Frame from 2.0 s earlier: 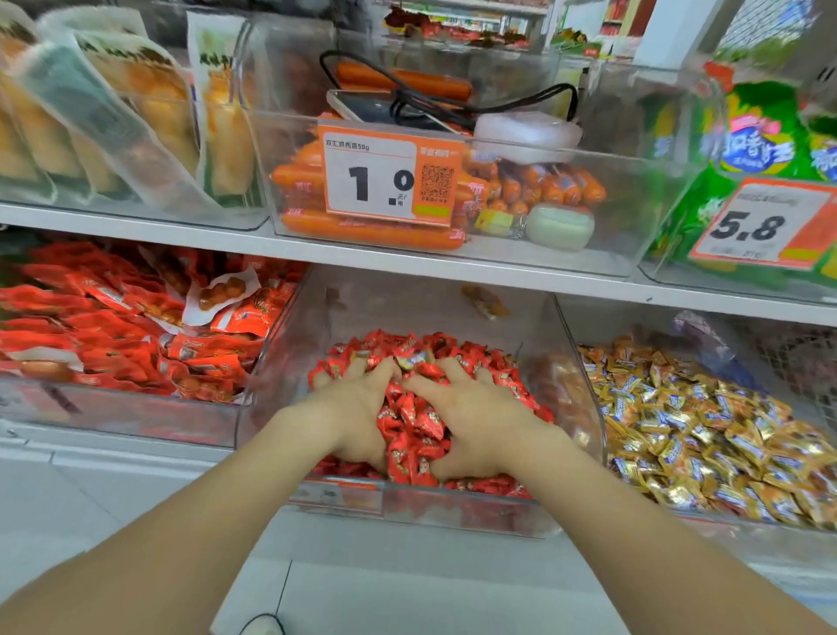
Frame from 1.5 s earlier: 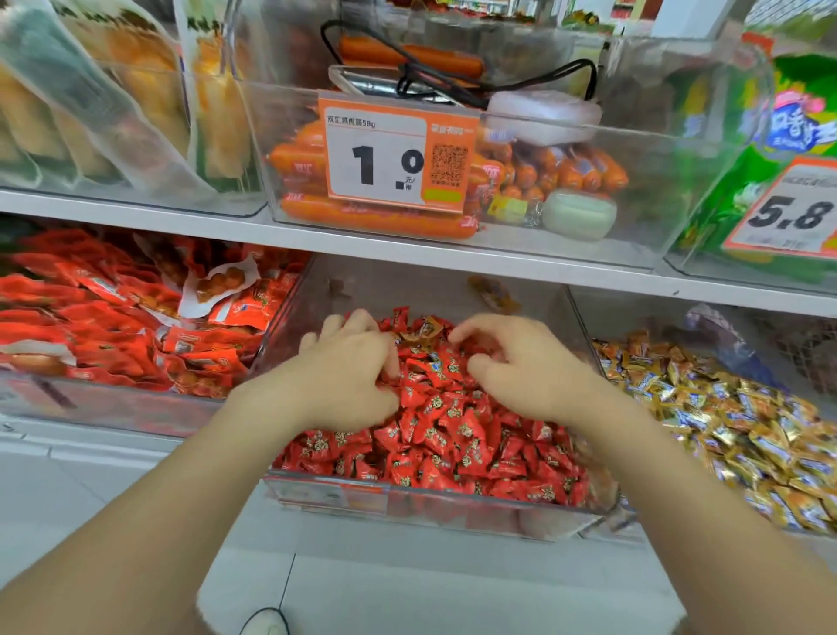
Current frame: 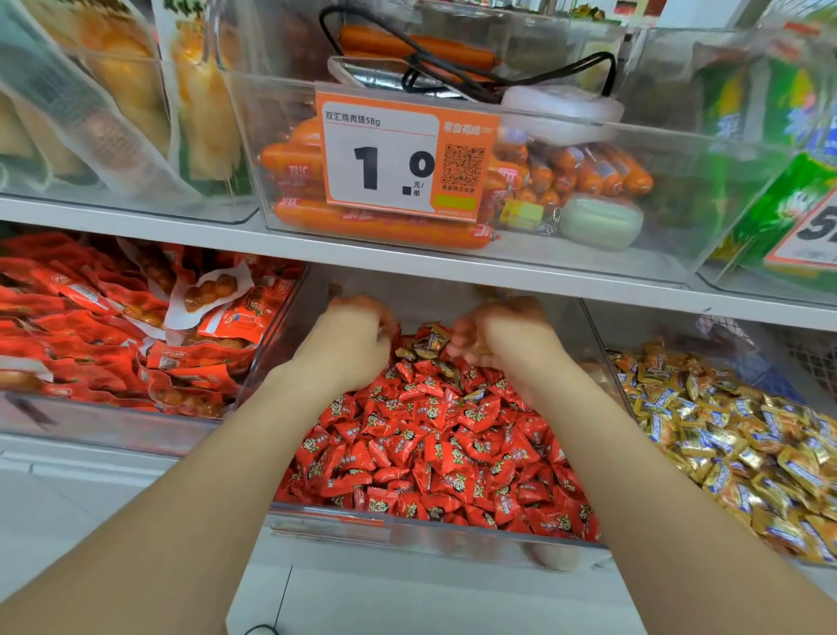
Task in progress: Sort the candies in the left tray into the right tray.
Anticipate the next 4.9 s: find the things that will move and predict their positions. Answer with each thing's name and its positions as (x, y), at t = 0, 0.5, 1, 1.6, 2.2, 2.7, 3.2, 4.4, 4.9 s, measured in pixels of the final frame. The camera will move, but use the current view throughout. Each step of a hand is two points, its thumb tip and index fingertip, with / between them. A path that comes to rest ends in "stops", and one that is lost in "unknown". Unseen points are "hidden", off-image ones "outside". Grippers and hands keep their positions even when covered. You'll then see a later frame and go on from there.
handful of gold-wrapped candies: (398, 356) (414, 354) hidden hidden hidden (431, 358) hidden (391, 337) (511, 397)
handful of gold-wrapped candies: (476, 348) hidden hidden hidden hidden hidden hidden (507, 345) (618, 369)
left hand: (385, 340)/(390, 338) (411, 365)/(398, 358) (398, 344)/(398, 340) (451, 368)/(439, 364) (404, 339)/(415, 353) (428, 376)/(422, 343) (451, 375)/(434, 353) (398, 309)/(408, 338) (525, 374)/(528, 407)
right hand: (481, 325)/(458, 333) (444, 384)/(412, 347) (439, 367)/(441, 345) (478, 351)/(459, 335) (480, 315)/(484, 339) (490, 380)/(493, 387) (470, 402)/(480, 377) (502, 337)/(498, 333) (598, 343)/(586, 352)

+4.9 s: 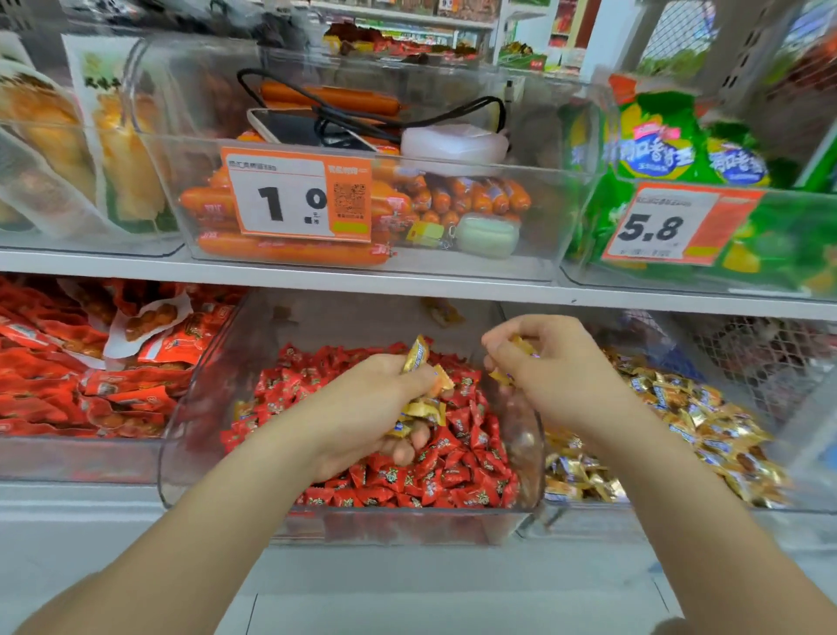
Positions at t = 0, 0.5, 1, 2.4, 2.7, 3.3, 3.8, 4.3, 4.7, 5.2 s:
handful of gold-wrapped candies: (424, 390) (638, 367) hidden hidden hidden hidden hidden hidden hidden hidden
heap of mostly red-wrapped candies: hidden hidden hidden (385, 362) (382, 401) (366, 435) hidden hidden hidden hidden
handful of gold-wrapped candies: hidden hidden hidden hidden hidden hidden hidden (407, 454) (419, 381) (423, 408)
left hand: (434, 369)/(439, 397) (631, 375)/(615, 391) (434, 387)/(435, 383) (378, 309)/(380, 319) (384, 412)/(374, 382) (334, 464)/(350, 407) (346, 459)/(359, 426) (352, 484)/(359, 439) (332, 426)/(342, 441) (387, 490)/(367, 468)
right hand: (496, 337)/(488, 346) (703, 386)/(679, 370) (578, 380)/(550, 367) (398, 344)/(375, 347) (392, 427)/(373, 380) (410, 481)/(373, 401) (387, 475)/(377, 427) (395, 481)/(379, 425) (404, 395)/(408, 381) (438, 387)/(432, 409)

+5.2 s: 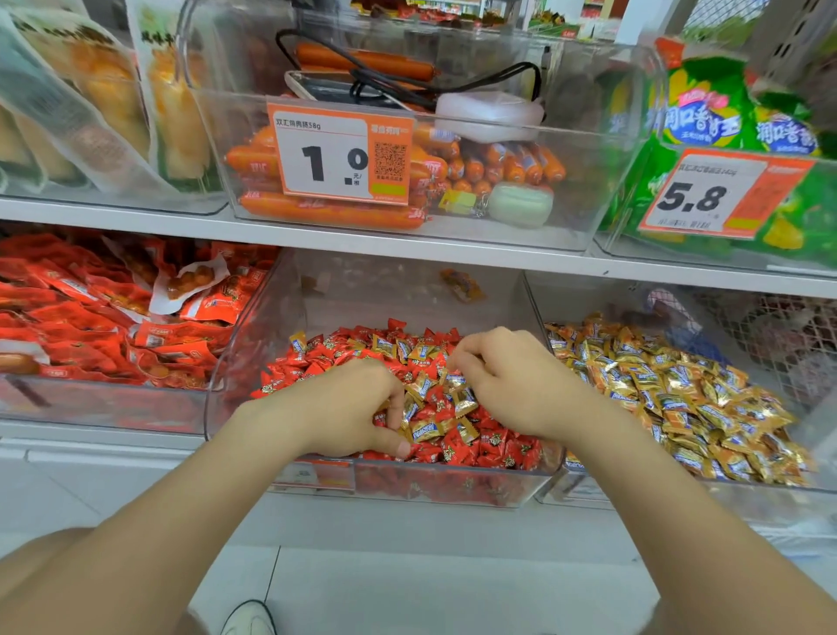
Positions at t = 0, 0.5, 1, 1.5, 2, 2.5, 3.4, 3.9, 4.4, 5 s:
handful of gold-wrapped candies: (383, 419) (375, 382) (389, 386) (402, 389) (399, 356) (386, 367) hidden hidden (395, 372) (400, 339)
handful of gold-wrapped candies: (449, 373) (451, 399) (454, 422) (452, 409) (450, 353) (482, 353) (459, 375) (449, 385) (477, 339) (531, 323)
left hand: (412, 449)/(393, 428) (409, 405)/(388, 399) (432, 438)/(402, 399) (412, 402)/(379, 397) (405, 358)/(377, 384) (405, 320)/(411, 355) (413, 365)/(403, 361) (384, 335)/(399, 348) (413, 409)/(381, 381) (426, 330)/(433, 350)
right hand: (465, 353)/(458, 376) (462, 450)/(444, 386) (442, 440)/(459, 412) (448, 433)/(478, 422) (443, 355)/(450, 367) (477, 313)/(464, 342) (479, 375)/(459, 363) (443, 397)/(453, 385) (456, 337)/(464, 352) (514, 310)/(511, 326)

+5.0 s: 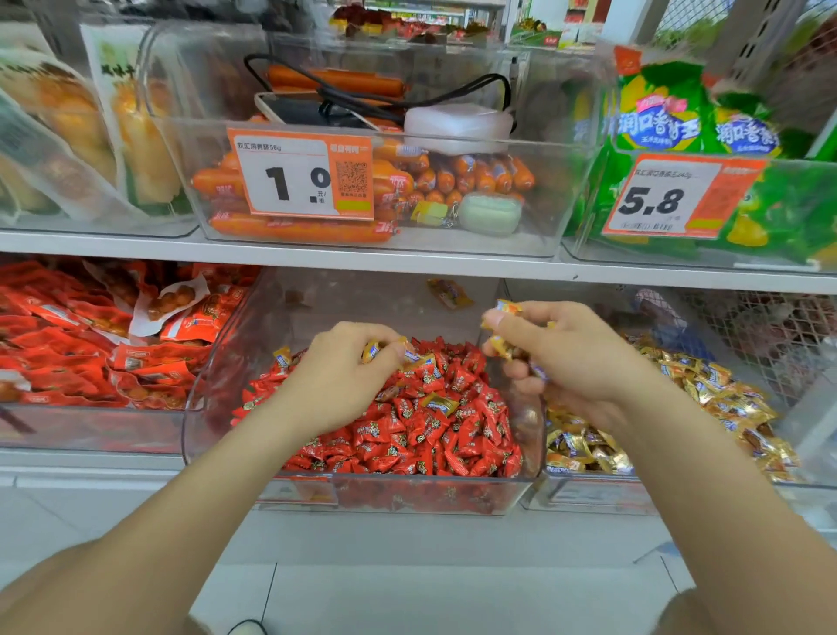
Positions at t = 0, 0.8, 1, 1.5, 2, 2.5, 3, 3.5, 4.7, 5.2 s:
handful of gold-wrapped candies: hidden hidden hidden hidden hidden (375, 360) (380, 352) (385, 344) hidden hidden
left hand: (402, 341)/(410, 360) (641, 405)/(616, 372) (612, 384)/(593, 391) (379, 380)/(384, 371) (377, 341)/(380, 346) (383, 369)/(380, 345) (379, 369)/(388, 367) (373, 328)/(364, 352) (317, 398)/(300, 387) (343, 321)/(324, 340)
right hand: (487, 317)/(486, 333) (685, 346)/(669, 338) (623, 341)/(603, 337) (436, 394)/(429, 385) (446, 331)/(453, 355) (429, 349)/(418, 337) (419, 370)/(396, 365) (418, 317)/(441, 348) (402, 341)/(412, 347) (387, 324)/(393, 355)

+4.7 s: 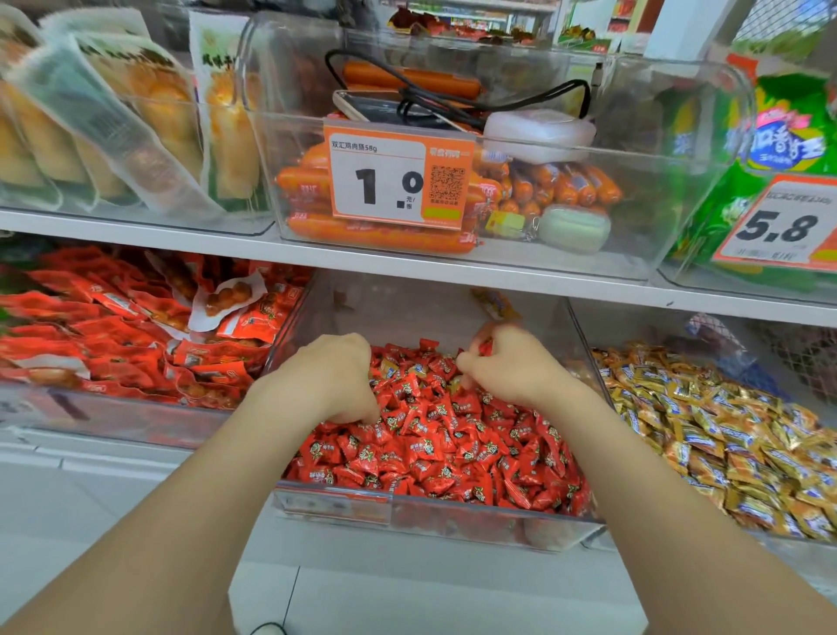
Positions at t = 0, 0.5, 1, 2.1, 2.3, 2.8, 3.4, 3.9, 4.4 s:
handful of gold-wrapped candies: hidden hidden hidden (430, 368) (433, 362) (499, 379) hidden hidden hidden
handful of gold-wrapped candies: (467, 368) hidden hidden (473, 361) (482, 371) (621, 365) hidden hidden hidden
left hand: (370, 409)/(354, 396) (399, 330)/(378, 347) (395, 372)/(389, 362) (430, 376)/(417, 360) (433, 366)/(412, 371) (510, 369)/(481, 406) (754, 434)/(716, 391) (698, 436)/(692, 373) (707, 426)/(685, 386)
right hand: (460, 354)/(468, 361) (443, 335)/(446, 368) (452, 391)/(488, 371) (470, 341)/(480, 347) (480, 352)/(490, 363) (616, 328)/(642, 381) (797, 421)/(783, 383) (708, 411)/(699, 381) (719, 413)/(682, 363)

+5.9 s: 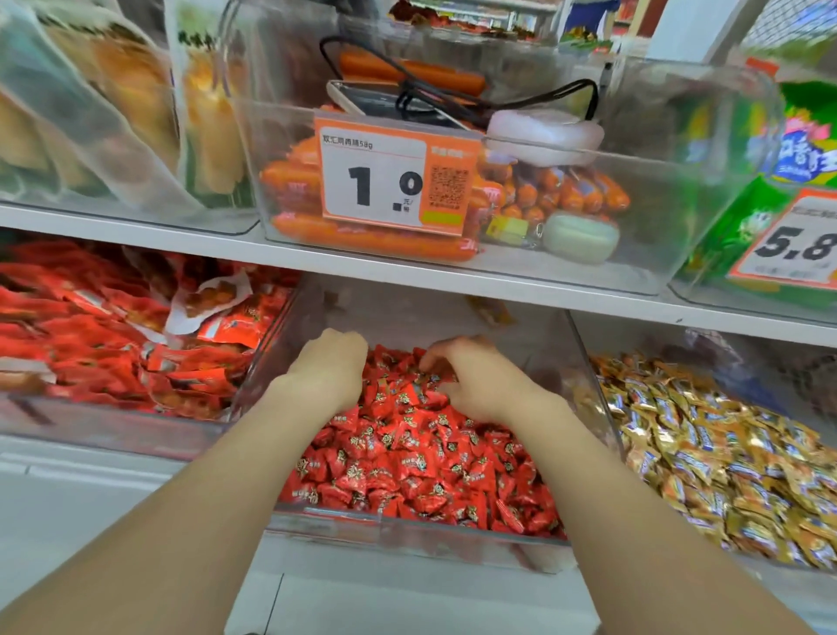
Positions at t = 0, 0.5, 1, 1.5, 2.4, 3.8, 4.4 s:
few gold-wrapped candies: hidden hidden (391, 382) (395, 341) hidden hidden hidden
left hand: (329, 375)/(345, 369) (380, 366)/(396, 367) (384, 396)/(383, 391) (412, 350)/(386, 356) (422, 352)/(423, 361) (429, 361)/(429, 369) (420, 379)/(417, 366)
right hand: (445, 384)/(423, 369) (430, 398)/(417, 384) (430, 389)/(413, 381) (467, 380)/(444, 380) (435, 383)/(440, 371) (457, 347)/(462, 347) (492, 351)/(485, 358)

